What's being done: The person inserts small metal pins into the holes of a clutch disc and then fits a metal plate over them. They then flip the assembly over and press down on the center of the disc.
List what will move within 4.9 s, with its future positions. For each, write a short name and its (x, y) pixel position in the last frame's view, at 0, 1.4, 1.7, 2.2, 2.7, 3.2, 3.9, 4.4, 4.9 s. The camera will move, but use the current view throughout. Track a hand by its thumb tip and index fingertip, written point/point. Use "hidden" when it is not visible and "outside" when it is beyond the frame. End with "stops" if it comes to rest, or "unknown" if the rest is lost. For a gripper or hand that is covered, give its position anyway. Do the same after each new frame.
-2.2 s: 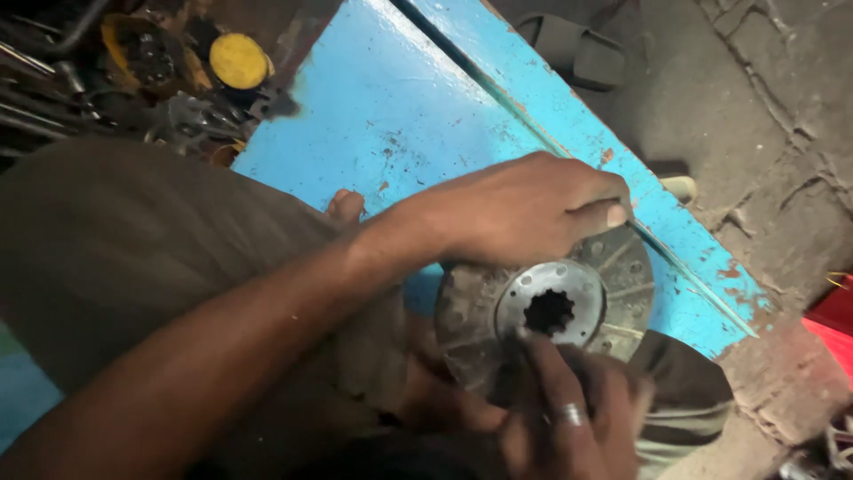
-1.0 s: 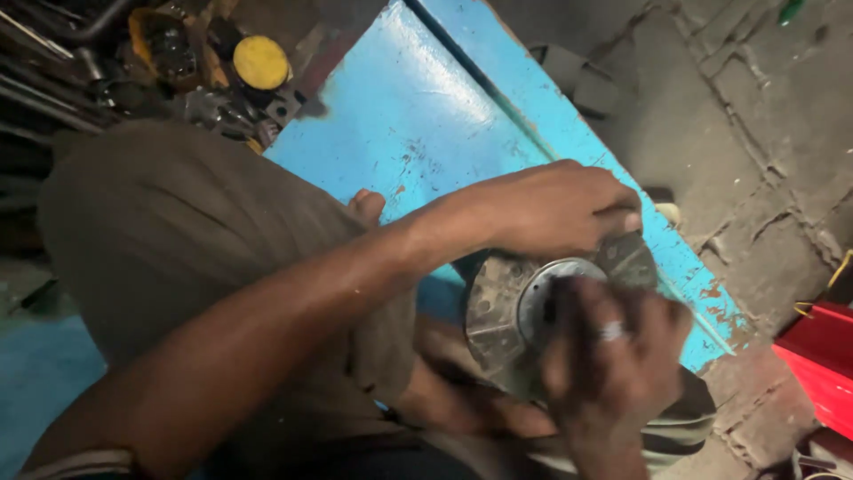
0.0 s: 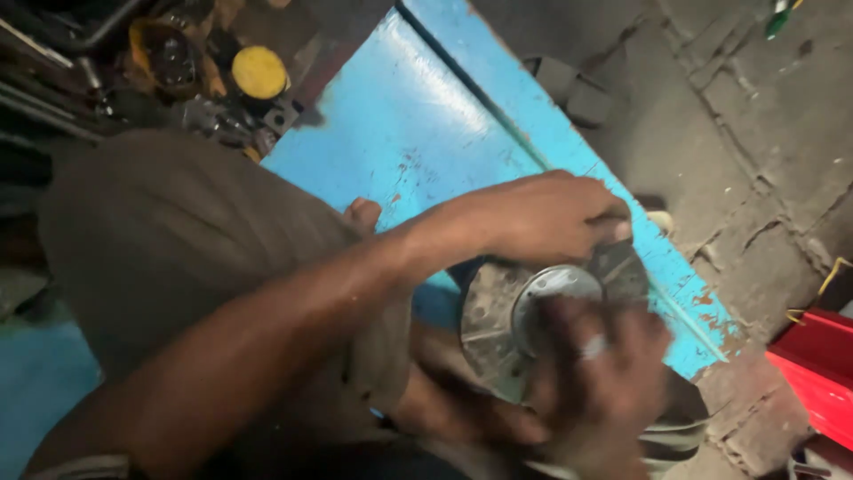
round clutch disc with splined hub: (556, 312) (557, 317) (553, 317) (548, 319) (558, 316) (551, 320) (571, 331) stops
small dark piece of sandpaper: (542, 327) (542, 381) (538, 379) (526, 378) (530, 379) (523, 353) (543, 393) (548, 399) (551, 393)
left hand: (629, 231)/(628, 227) (623, 234)/(623, 230) (629, 236)/(628, 234) (625, 247)/(629, 240) (630, 255)/(629, 245) (639, 262)/(643, 252) (655, 262)/(652, 251) stops
right hand: (516, 350)/(548, 302) (561, 357)/(567, 342) (545, 376)/(549, 357) (545, 383)/(537, 347) (531, 386)/(526, 351) (534, 373)/(537, 335) (557, 395)/(548, 355) (557, 406)/(554, 361) (551, 420)/(549, 365)

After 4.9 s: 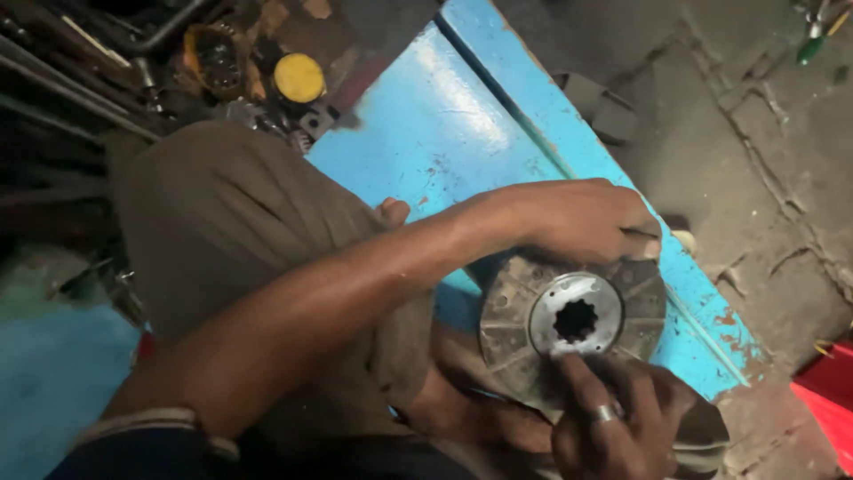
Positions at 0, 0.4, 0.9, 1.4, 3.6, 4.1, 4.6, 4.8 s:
round clutch disc with splined hub: (574, 319) (569, 315) (552, 316) (546, 317) hidden hidden (532, 307) (528, 320)
small dark piece of sandpaper: (553, 380) (573, 366) (560, 369) (534, 386) hidden hidden hidden (555, 393)
left hand: (643, 254)/(643, 245) (631, 249)/(634, 242) (624, 247)/(623, 239) (624, 246)/(622, 240) unknown
right hand: (553, 407)/(551, 352) (562, 369)/(576, 346) (553, 385)/(560, 349) (561, 389)/(573, 348) unknown

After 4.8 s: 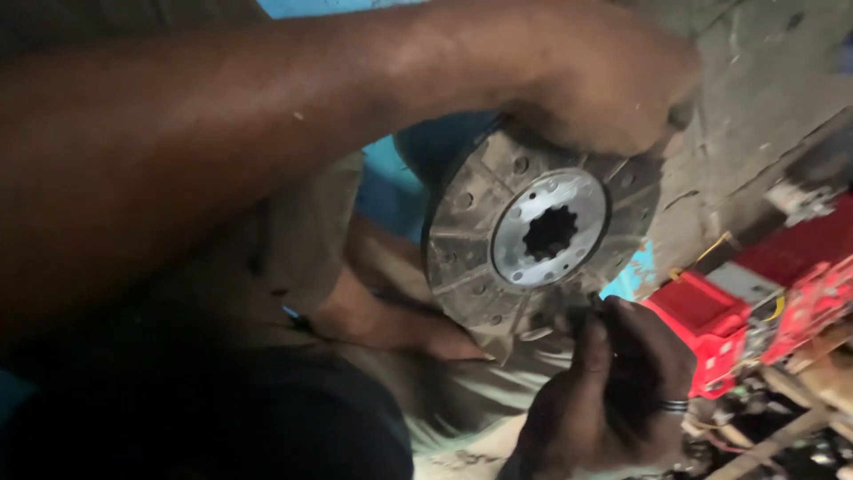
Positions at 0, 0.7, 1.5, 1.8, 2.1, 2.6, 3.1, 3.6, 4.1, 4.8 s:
round clutch disc with splined hub: (548, 231) (573, 234) (570, 228) (557, 235) (563, 239) (553, 233) (570, 232) (560, 235) (558, 241) (565, 234)
small dark piece of sandpaper: (578, 315) (584, 299) (588, 294) (525, 316) (584, 287) (581, 277) (593, 262) (594, 258) (593, 297) (606, 251)
left hand: (675, 141)/(657, 143) (685, 151)/(662, 132) (676, 151)/(658, 146) (671, 146)/(655, 133) (691, 157)/(669, 143) (690, 157)/(697, 147) (681, 159)/(660, 149) (688, 170)/(665, 160) (692, 164)/(683, 155) (703, 174)/(674, 163)
right hand: (597, 326)/(615, 312) (562, 326)/(563, 308) (584, 317)/(595, 277) (581, 330)/(608, 268) (594, 260)/(616, 246) (595, 272)/(626, 243) (593, 250)/(614, 235) (619, 257)/(633, 227) (581, 300)/(614, 263) (607, 268)/(640, 231)

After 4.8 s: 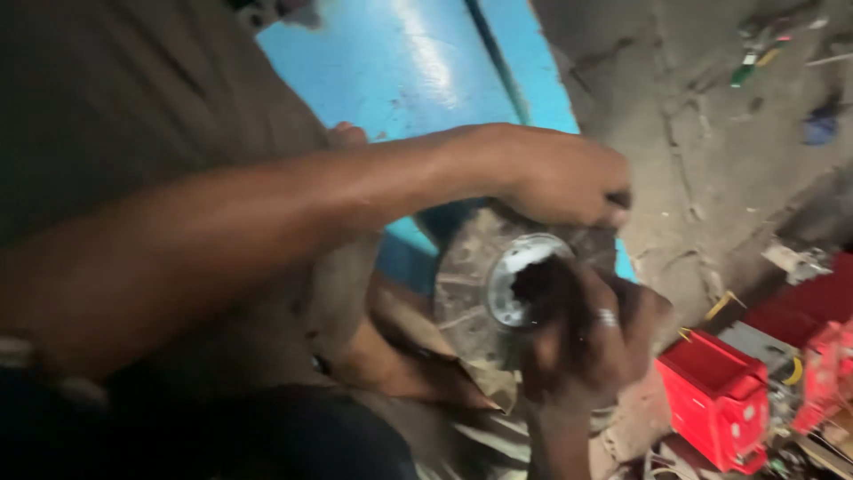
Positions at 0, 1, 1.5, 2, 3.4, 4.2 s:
small dark piece of sandpaper: (554, 291) (552, 284) (555, 287) (561, 289) (495, 326) (511, 313)
right hand: (557, 304)/(576, 275) (563, 305)/(583, 266) (571, 295)/(579, 273) (580, 287)/(583, 269) (517, 329)/(527, 272) (542, 315)/(570, 263)

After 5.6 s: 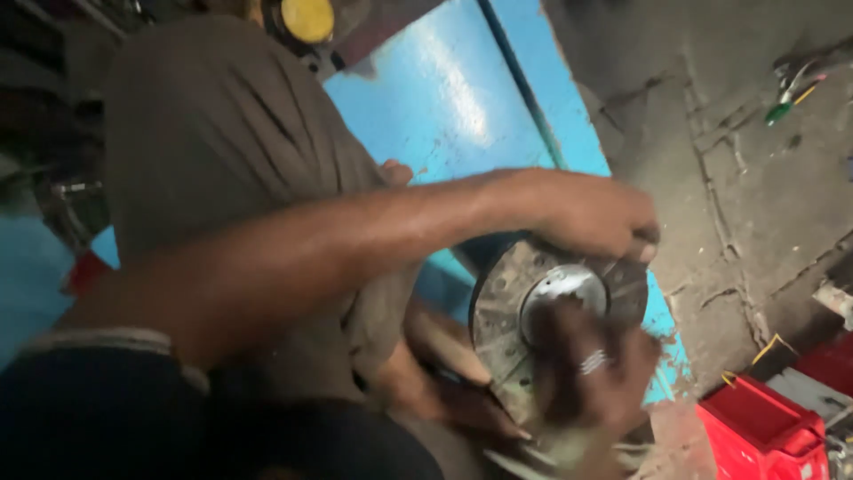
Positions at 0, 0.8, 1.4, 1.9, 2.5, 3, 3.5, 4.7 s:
small dark piece of sandpaper: (544, 329) (540, 329) (513, 343) (524, 338) (514, 338) (528, 340) (593, 331) (582, 330)
right hand: (564, 331)/(580, 291) (572, 326)/(577, 300) (544, 329)/(559, 298) (562, 333)/(588, 292) (540, 333)/(558, 297) (553, 326)/(580, 287) (582, 324)/(594, 292) (579, 337)/(591, 296)

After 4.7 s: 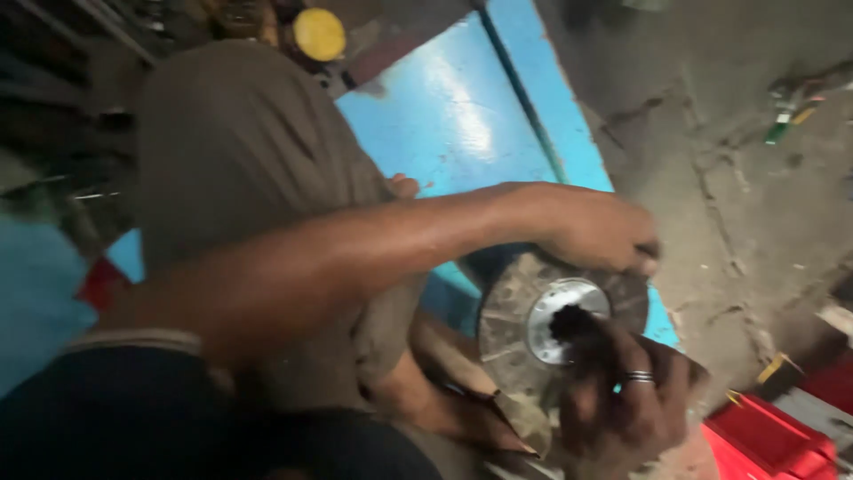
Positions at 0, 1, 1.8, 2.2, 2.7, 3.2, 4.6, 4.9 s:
round clutch disc with splined hub: (568, 321) (549, 320) (555, 320) (557, 320) (558, 321) (555, 320) stops
small dark piece of sandpaper: (588, 343) (570, 328) (580, 353) (582, 358) (585, 359) (581, 349) (585, 365) (587, 352)
right hand: (585, 350)/(596, 310) (584, 338)/(595, 308) (577, 352)/(584, 329) (582, 348)/(586, 331) (573, 355)/(579, 338) (591, 340)/(599, 332) (588, 357)/(591, 346) (593, 341)/(596, 333)

